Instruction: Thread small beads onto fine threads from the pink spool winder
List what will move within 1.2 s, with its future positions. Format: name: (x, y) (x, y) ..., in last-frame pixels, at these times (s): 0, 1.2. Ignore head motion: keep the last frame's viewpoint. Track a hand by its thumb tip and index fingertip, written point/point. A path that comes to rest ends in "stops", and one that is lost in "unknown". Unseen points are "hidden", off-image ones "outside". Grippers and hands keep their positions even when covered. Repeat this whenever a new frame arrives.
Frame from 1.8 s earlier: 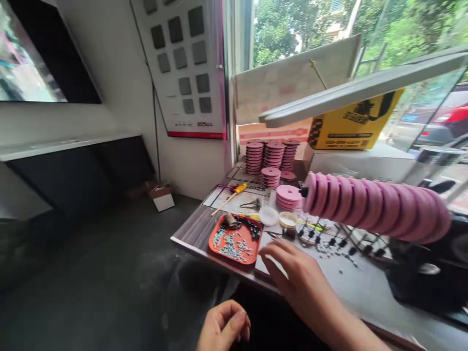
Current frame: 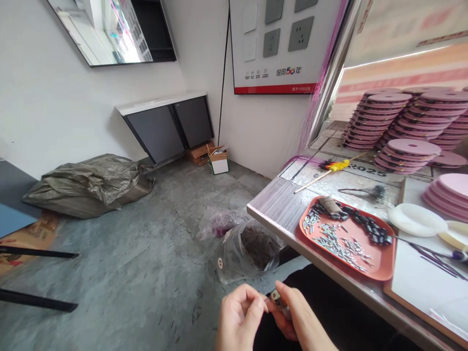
yellow lighter: (279, 300) (295, 285)
right hand: (270, 277)/(282, 319) (272, 284)/(271, 294)

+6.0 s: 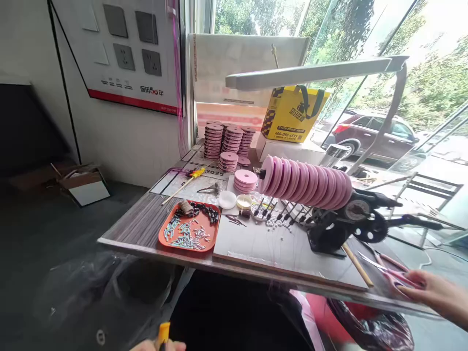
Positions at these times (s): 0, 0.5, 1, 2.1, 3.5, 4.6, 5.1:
yellow lighter: hidden hidden outside outside outside (176, 224) (176, 224)

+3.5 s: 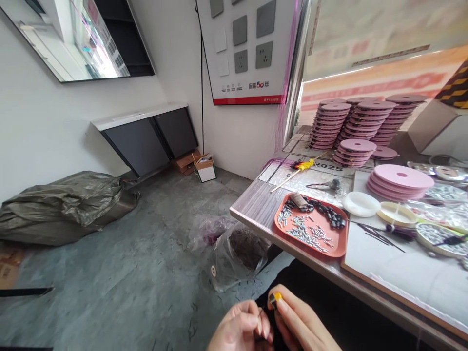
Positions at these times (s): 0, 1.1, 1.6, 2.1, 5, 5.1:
yellow lighter: (274, 301) (293, 202) stops
fine thread: hidden hidden (284, 304) (293, 310) hidden hidden
right hand: (276, 299)/(277, 322) (288, 296)/(275, 287) (287, 305)/(275, 307) (297, 310)/(288, 316) outside outside

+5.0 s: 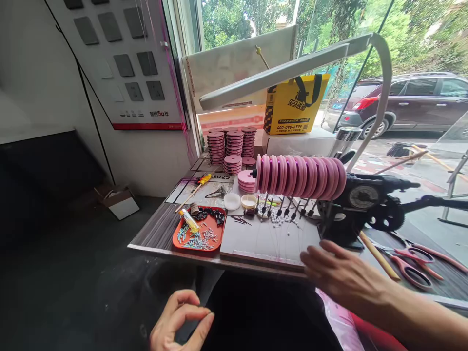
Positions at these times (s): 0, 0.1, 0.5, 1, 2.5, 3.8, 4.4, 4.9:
right hand: (312, 266)/(311, 280) (295, 305)/(299, 318) (237, 335)/outside (232, 335)/(229, 348) (229, 333)/outside (230, 333)/outside (238, 328)/(233, 341) (241, 323)/(244, 348)

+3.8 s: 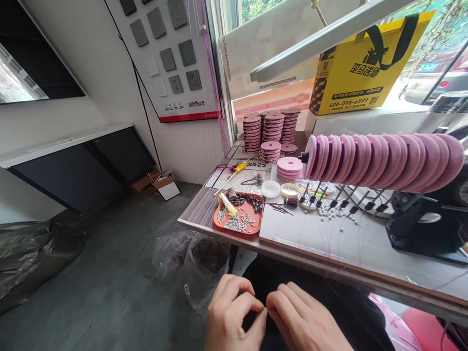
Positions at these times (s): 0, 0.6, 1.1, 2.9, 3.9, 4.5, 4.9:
fine thread: (266, 309) (270, 308) (273, 308) hidden (282, 282) (284, 281) (288, 285)
small gray bead: hidden hidden hidden hidden (269, 264) (277, 277) (285, 283)
left hand: (255, 306)/(259, 315) (259, 305)/(263, 314) (267, 297)/(268, 315) (245, 223)/(249, 226) (277, 267)/(268, 262) (279, 278)/(264, 269) (289, 285)/(276, 276)
right hand: (273, 303)/(273, 319) (282, 301)/(275, 310) (284, 297)/(285, 319) unknown

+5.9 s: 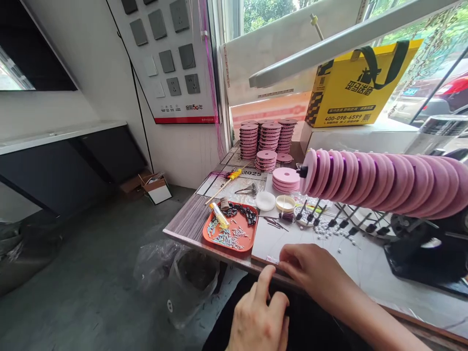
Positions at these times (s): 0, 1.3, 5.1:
fine thread: (276, 265) (300, 266) (307, 266)
left hand: (270, 317)/(283, 308) (273, 301)/(279, 300) (269, 295)/(277, 261)
right hand: (283, 263)/(284, 271) (340, 275)/(343, 287) (381, 289)/(369, 291)

